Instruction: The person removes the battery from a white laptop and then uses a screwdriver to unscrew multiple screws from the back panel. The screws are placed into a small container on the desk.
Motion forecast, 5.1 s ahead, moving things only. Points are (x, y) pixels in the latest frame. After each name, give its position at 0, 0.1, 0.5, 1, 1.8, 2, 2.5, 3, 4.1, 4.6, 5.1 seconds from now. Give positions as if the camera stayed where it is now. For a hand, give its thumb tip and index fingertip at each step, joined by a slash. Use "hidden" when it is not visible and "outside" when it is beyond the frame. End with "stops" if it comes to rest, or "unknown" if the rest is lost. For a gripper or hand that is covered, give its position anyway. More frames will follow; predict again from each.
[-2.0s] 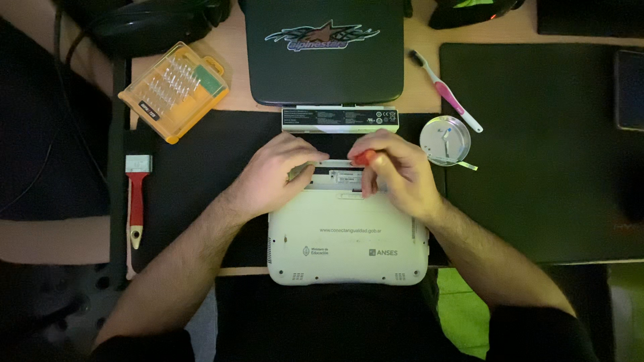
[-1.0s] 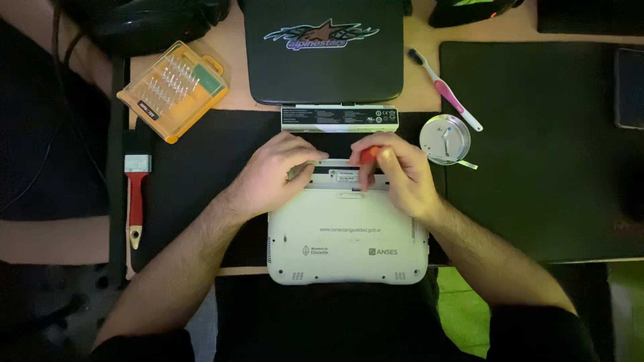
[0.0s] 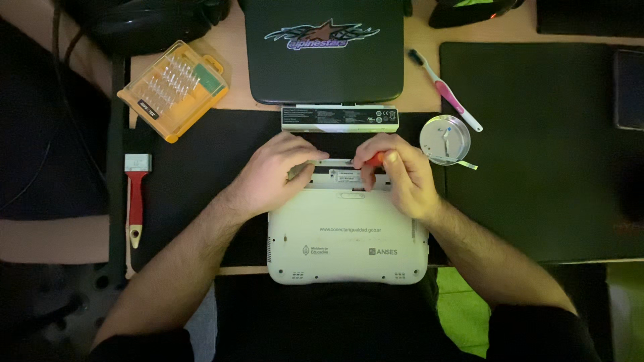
orange-red screwdriver: (373, 159) (376, 158) (451, 126) (485, 108) (420, 147) (413, 154) (403, 159) (397, 160) (404, 159) stops
right hand: (391, 152)/(362, 160) (395, 149)/(367, 156) (502, 107)/(458, 108) (466, 118)/(482, 111) (393, 159)/(415, 131) (381, 156)/(396, 140) (384, 165)/(401, 150) (401, 161)/(402, 148) (419, 152)/(403, 158) (411, 169)/(399, 154) (411, 157)/(390, 156)

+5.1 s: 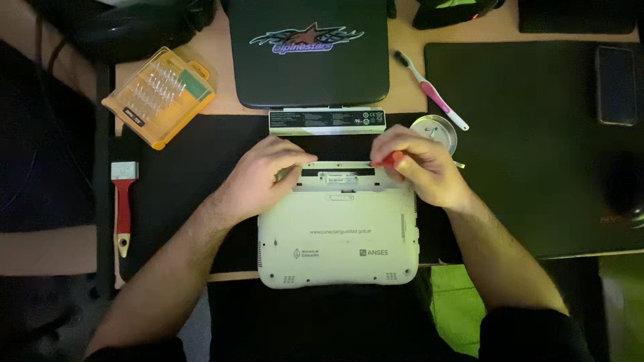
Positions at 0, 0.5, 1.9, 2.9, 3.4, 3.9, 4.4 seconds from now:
orange-red screwdriver: (390, 159) (391, 158) (465, 109) (479, 105) (441, 132) (419, 159) (419, 159)
right hand: (396, 157)/(376, 156) (397, 170)/(380, 138) (441, 126)/(458, 121) (454, 115)/(461, 120) (413, 149)/(432, 119) (398, 168)/(404, 156) (398, 170)/(407, 158)

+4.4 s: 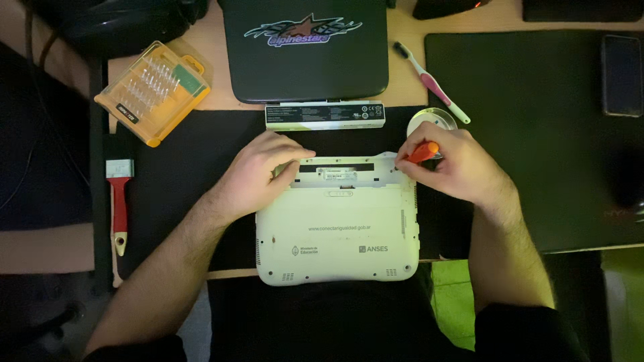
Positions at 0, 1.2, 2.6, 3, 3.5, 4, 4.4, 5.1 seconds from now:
orange-red screwdriver: (420, 154) (409, 158) (407, 154) (409, 150) (436, 126) (474, 103) (474, 109) (378, 156)
right hand: (398, 165)/(407, 153) (421, 151)/(401, 152) (418, 147)/(388, 148) (403, 166)/(387, 141) (435, 128)/(410, 124) (444, 124)/(463, 111) (436, 126)/(446, 111) (362, 168)/(372, 153)

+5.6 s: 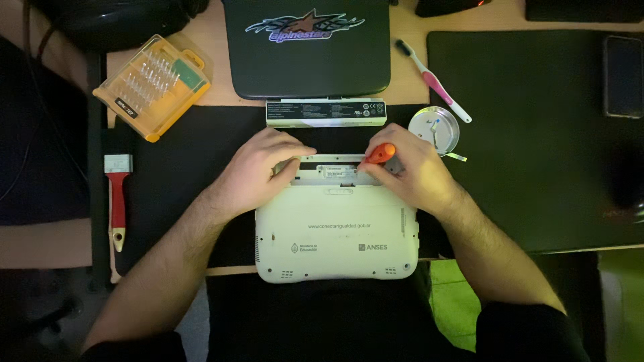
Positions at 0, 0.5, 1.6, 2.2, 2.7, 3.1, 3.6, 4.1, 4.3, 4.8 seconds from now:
orange-red screwdriver: (377, 156) (374, 165) (379, 157) (377, 151) (374, 149) (375, 146) (451, 110) (475, 97) (476, 100) (321, 154)
left hand: (297, 161)/(311, 155) (298, 160)/(312, 155) (298, 160)/(311, 156) (296, 160)/(311, 155) (298, 160)/(311, 154) (298, 160)/(312, 154) (298, 159)/(312, 154) (298, 156)/(311, 148) (287, 144)/(304, 138) (281, 147)/(296, 147)
right hand: (363, 166)/(367, 152) (360, 172)/(366, 150) (396, 151)/(374, 143) (394, 144)/(363, 140) (382, 147)/(368, 139) (389, 142)/(361, 125) (446, 112)/(449, 91) (452, 110)/(470, 104) (453, 104)/(462, 99) (303, 172)/(312, 145)

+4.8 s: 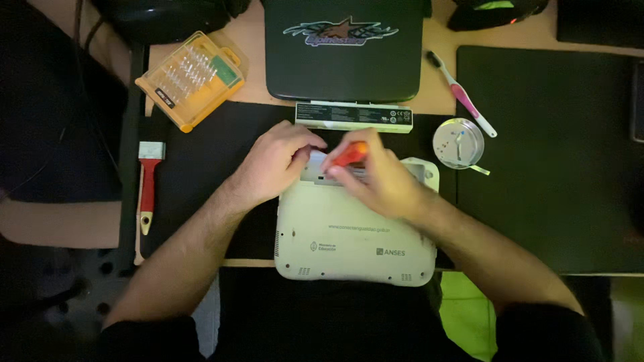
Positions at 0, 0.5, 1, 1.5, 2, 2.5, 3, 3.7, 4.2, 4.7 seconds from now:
orange-red screwdriver: (347, 156) (318, 149) (316, 148) (310, 146) (311, 152) (313, 158) (314, 154) (318, 150) stops
left hand: (308, 147)/(322, 148) (301, 146)/(310, 150) stops
right hand: (328, 172)/(340, 146) (308, 164)/(313, 140) (308, 163)/(310, 129) (314, 149)/(303, 129) (320, 146)/(300, 137) (314, 156)/(301, 146) (318, 149)/(303, 142) (312, 159)/(304, 146) (324, 136)/(304, 141) (322, 140)/(303, 146)

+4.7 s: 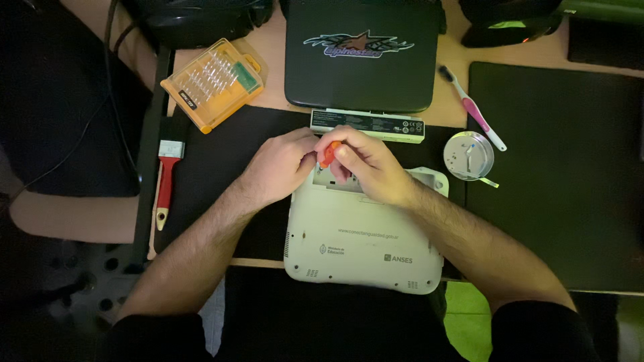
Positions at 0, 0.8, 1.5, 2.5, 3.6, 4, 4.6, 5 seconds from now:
orange-red screwdriver: (330, 154) (329, 156) (328, 157) (327, 155) (519, 132) (514, 127) (457, 167) (452, 184)
left hand: (314, 152)/(321, 156) (314, 153)/(319, 158) (315, 153)/(321, 158) (317, 154)/(317, 161) (312, 150)/(326, 154) (312, 149)/(327, 154) (327, 159)/(342, 160) (324, 160)/(342, 158)
right hand: (337, 146)/(318, 151) (337, 148)/(318, 153) (337, 153)/(322, 146) (335, 148)/(312, 144) (486, 146)/(492, 141) (489, 139)/(499, 137) (428, 180)/(432, 171) (425, 193)/(432, 185)

